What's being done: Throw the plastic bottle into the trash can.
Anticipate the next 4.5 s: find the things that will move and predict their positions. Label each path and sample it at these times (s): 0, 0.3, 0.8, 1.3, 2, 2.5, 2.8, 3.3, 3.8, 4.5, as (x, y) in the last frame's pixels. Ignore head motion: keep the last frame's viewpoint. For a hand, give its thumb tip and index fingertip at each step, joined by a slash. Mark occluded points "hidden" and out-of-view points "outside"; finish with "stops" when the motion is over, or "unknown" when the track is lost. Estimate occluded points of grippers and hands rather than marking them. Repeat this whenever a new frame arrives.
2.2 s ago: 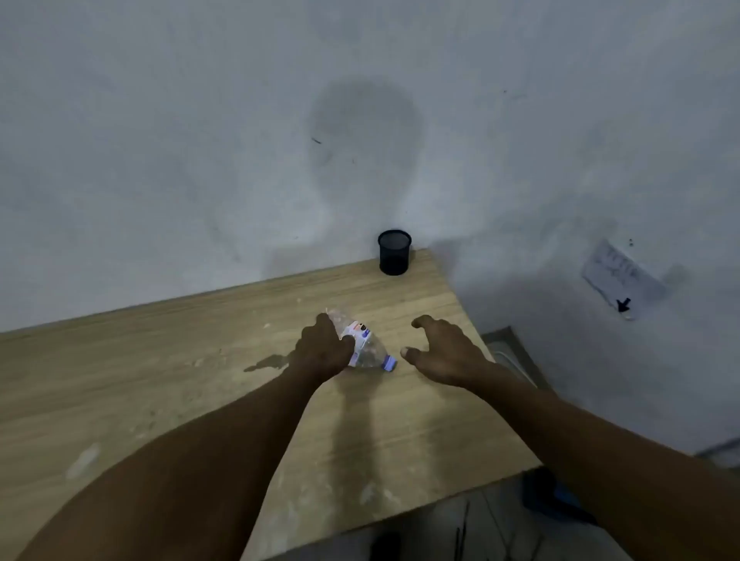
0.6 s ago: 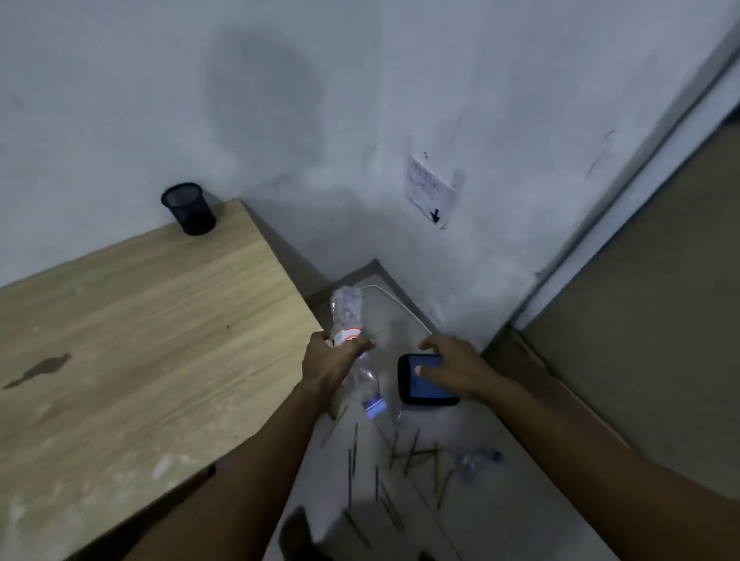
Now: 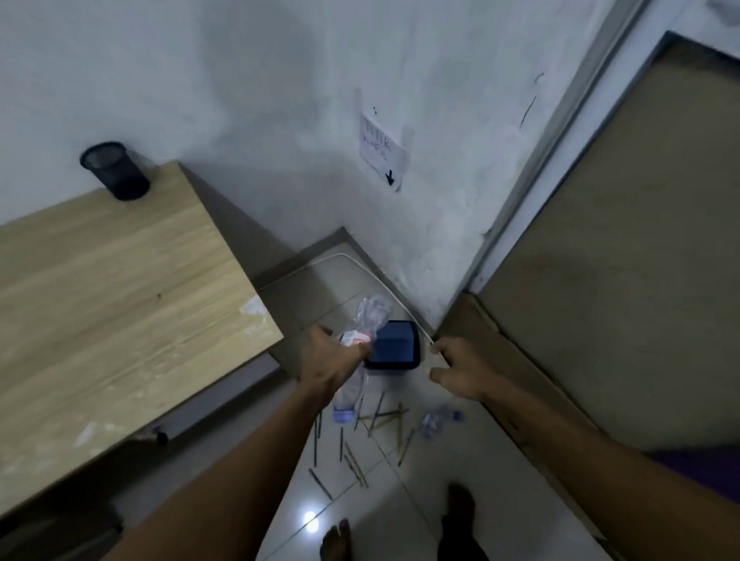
clear plastic bottle with blue cap: (357, 353) (381, 369) (391, 369) (381, 366) (380, 358) (379, 354) hidden hidden hidden hidden
crumpled plastic bottle with blue cap: (438, 420) (438, 420) (438, 420) (438, 420) (438, 420) (438, 420) (438, 420) (438, 420) (439, 421) (396, 395)
blue trash can swing lid: (393, 344) (393, 344) (393, 344) (393, 344) (392, 327) (391, 328) (391, 328) (390, 335) stops
left hand: (371, 348)/(334, 332) (400, 354)/(369, 355) (412, 357)/(380, 355) (398, 363)/(380, 353) (413, 361)/(397, 346) (404, 357)/(395, 352) (393, 356)/(390, 346) (418, 380)/(414, 378) (438, 426)/(433, 403) (392, 393)/(392, 378)
right hand: (427, 371)/(433, 352) (449, 364)/(445, 347) (432, 361)/(429, 346) (407, 352)/(407, 328) (411, 343)/(407, 326) stops

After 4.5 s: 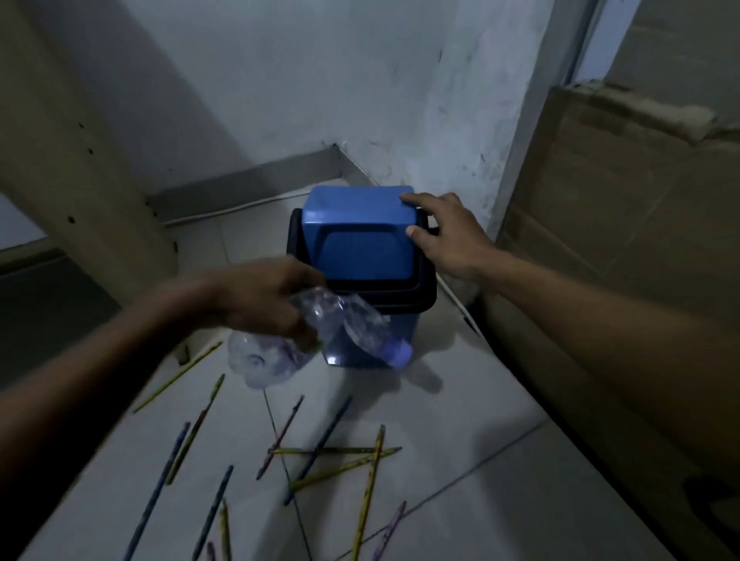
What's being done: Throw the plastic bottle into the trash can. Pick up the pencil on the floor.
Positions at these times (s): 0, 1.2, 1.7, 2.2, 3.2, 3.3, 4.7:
crumpled plastic bottle with blue cap: (318, 330) (369, 273) (360, 281) hidden hidden hidden hidden
blue trash can swing lid: (360, 231) (360, 205) (361, 222) (361, 225) (355, 242) (355, 241) (340, 250)
left hand: (319, 344)/(333, 308) (367, 266)/(366, 235) (353, 259)/(333, 268) (409, 274)/(356, 304) (384, 301)/(339, 293) (384, 299)/(342, 286) (254, 232)/(248, 226)
right hand: (408, 226)/(404, 194) (410, 226)/(404, 193) (413, 222)/(410, 190) (411, 222)/(407, 191) (387, 223)/(395, 200) (387, 224)/(395, 201) (355, 249)/(358, 216)

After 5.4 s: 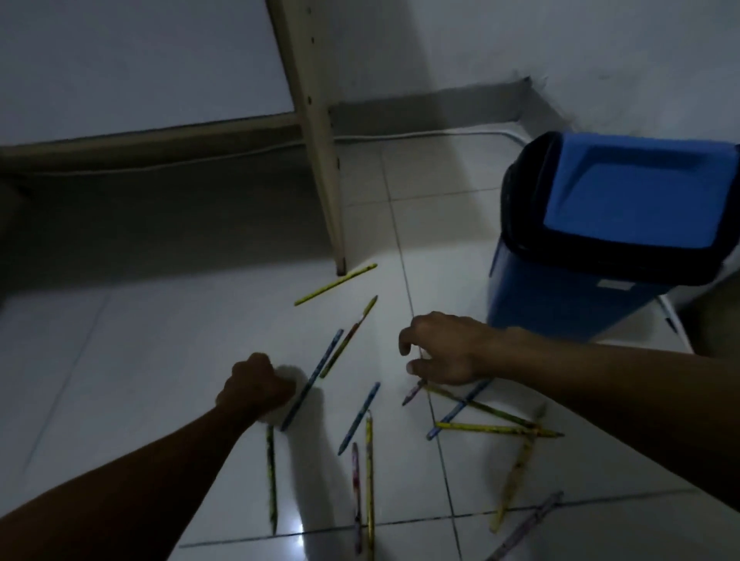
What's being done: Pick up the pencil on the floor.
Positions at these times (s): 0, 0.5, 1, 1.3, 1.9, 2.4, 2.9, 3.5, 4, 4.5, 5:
yellow-green pencil: (272, 479) (260, 493) (240, 396) (240, 385) (286, 367) (282, 374) (277, 395) (270, 425) hidden hidden hidden
yellow pencil: (335, 285) (335, 285) (335, 285) (334, 284) (397, 305) (394, 331) (379, 330) (377, 441) (388, 460) (432, 437) (495, 426)
blue patterned pencil: (312, 379) (312, 379) (312, 379) (312, 379) (310, 379) (310, 365) (278, 370) (286, 393) (318, 401) (314, 394) (401, 361)
yellow and red pencil: (349, 335) (349, 335) (349, 335) (349, 335) (349, 335) (349, 335) (357, 340) (371, 446) hidden hidden hidden
short blue pencil: (360, 418) (360, 418) (360, 418) (360, 418) (360, 418) (360, 418) (360, 418) (360, 418) (327, 406) (317, 391) (400, 377)
pink patterned pencil: (356, 497) (356, 497) (356, 497) (356, 497) (356, 497) (356, 497) (356, 497) (356, 497) (388, 473) (426, 467) (501, 422)
yellow patterned pencil: (370, 486) (370, 486) (370, 486) (370, 486) (370, 486) (370, 486) (370, 486) (370, 486) (388, 478) (413, 465) (512, 426)
left hand: (294, 386)/(268, 379) (264, 462)/(247, 435) (250, 351)/(256, 360) (256, 353)/(254, 362) (312, 355)/(299, 364) (320, 352)/(308, 344) (277, 340)/(278, 350) (303, 383)/(296, 399) (337, 392)/(329, 404) (323, 390)/(308, 388) (415, 347)/(414, 354)
right hand: (404, 362)/(399, 346) (363, 367)/(367, 358) (345, 289)/(339, 281) (335, 286)/(331, 283) (381, 300)/(382, 303) (370, 323)/(376, 325) (357, 321)/(365, 325) (335, 468)/(374, 451) (385, 463)/(388, 451) (411, 435)/(409, 451) (499, 396)/(494, 398)

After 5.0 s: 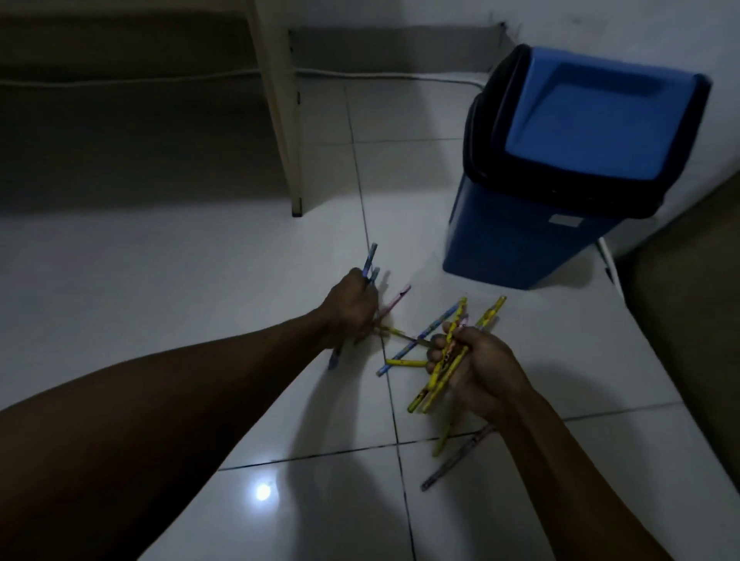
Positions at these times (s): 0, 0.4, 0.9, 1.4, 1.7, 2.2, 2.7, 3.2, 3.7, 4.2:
yellow pencil: (445, 359) (537, 388) (537, 414) (508, 405) (512, 403) (510, 398) (547, 411) (577, 429) (461, 371) (422, 316)
blue patterned pencil: (356, 298) (442, 324) (452, 351) (450, 359) (459, 354) (448, 349) (455, 346) (462, 401) (369, 305) (354, 316)
pink pencil: (386, 310) (386, 310) (386, 310) (386, 310) (386, 310) (386, 310) (386, 310) (386, 310) (372, 317) hidden
blue patterned pencil: (419, 339) (419, 339) (419, 339) (419, 339) (419, 339) (419, 339) (419, 339) (419, 339) (419, 339) (409, 326)
dark green-yellow pencil: (412, 339) (412, 339) (449, 358) (446, 365) (444, 370) (437, 363) hidden hidden hidden hidden
yellow patterned pencil: (422, 363) (422, 363) (463, 366) (453, 371) (458, 371) (456, 349) hidden hidden hidden hidden
yellow patterned pencil: (454, 411) (454, 411) (454, 411) (451, 393) (468, 379) (462, 368) (469, 350) hidden hidden hidden
left hand: (371, 283)/(370, 292) (450, 340)/(443, 326) (462, 369)/(458, 348) (470, 371)/(459, 364) (474, 356)/(473, 367) (474, 350)/(480, 375) (512, 365)/(467, 356) (492, 429)/(473, 410) (397, 297)/(389, 309) (375, 313)/(377, 321)
right hand: (451, 330)/(445, 330) (526, 347)/(534, 368) (500, 383)/(515, 399) (474, 385)/(474, 388) (478, 362)/(480, 369) (479, 347)/(484, 359) (511, 370)/(526, 387) (543, 390)/(562, 405) (436, 335)/(442, 347) (402, 302)/(423, 316)

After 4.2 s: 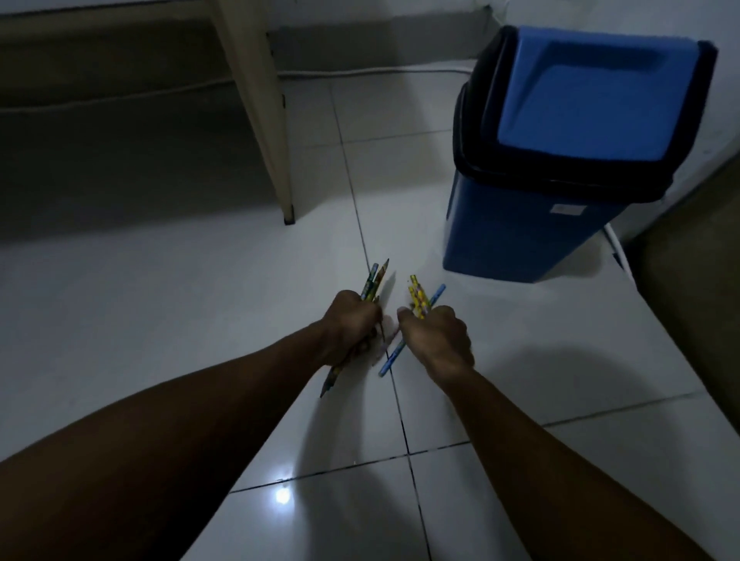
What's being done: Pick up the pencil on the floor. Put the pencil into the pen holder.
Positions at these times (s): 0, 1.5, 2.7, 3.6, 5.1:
yellow pencil: (424, 318) (408, 311) hidden hidden hidden
blue patterned pencil: (354, 324) (322, 287) hidden hidden hidden
blue patterned pencil: (412, 330) (396, 284) hidden hidden outside
left hand: (376, 319)/(378, 328) (349, 254)/(351, 264) unknown
right hand: (403, 306)/(425, 318) (386, 291)/(394, 284) unknown

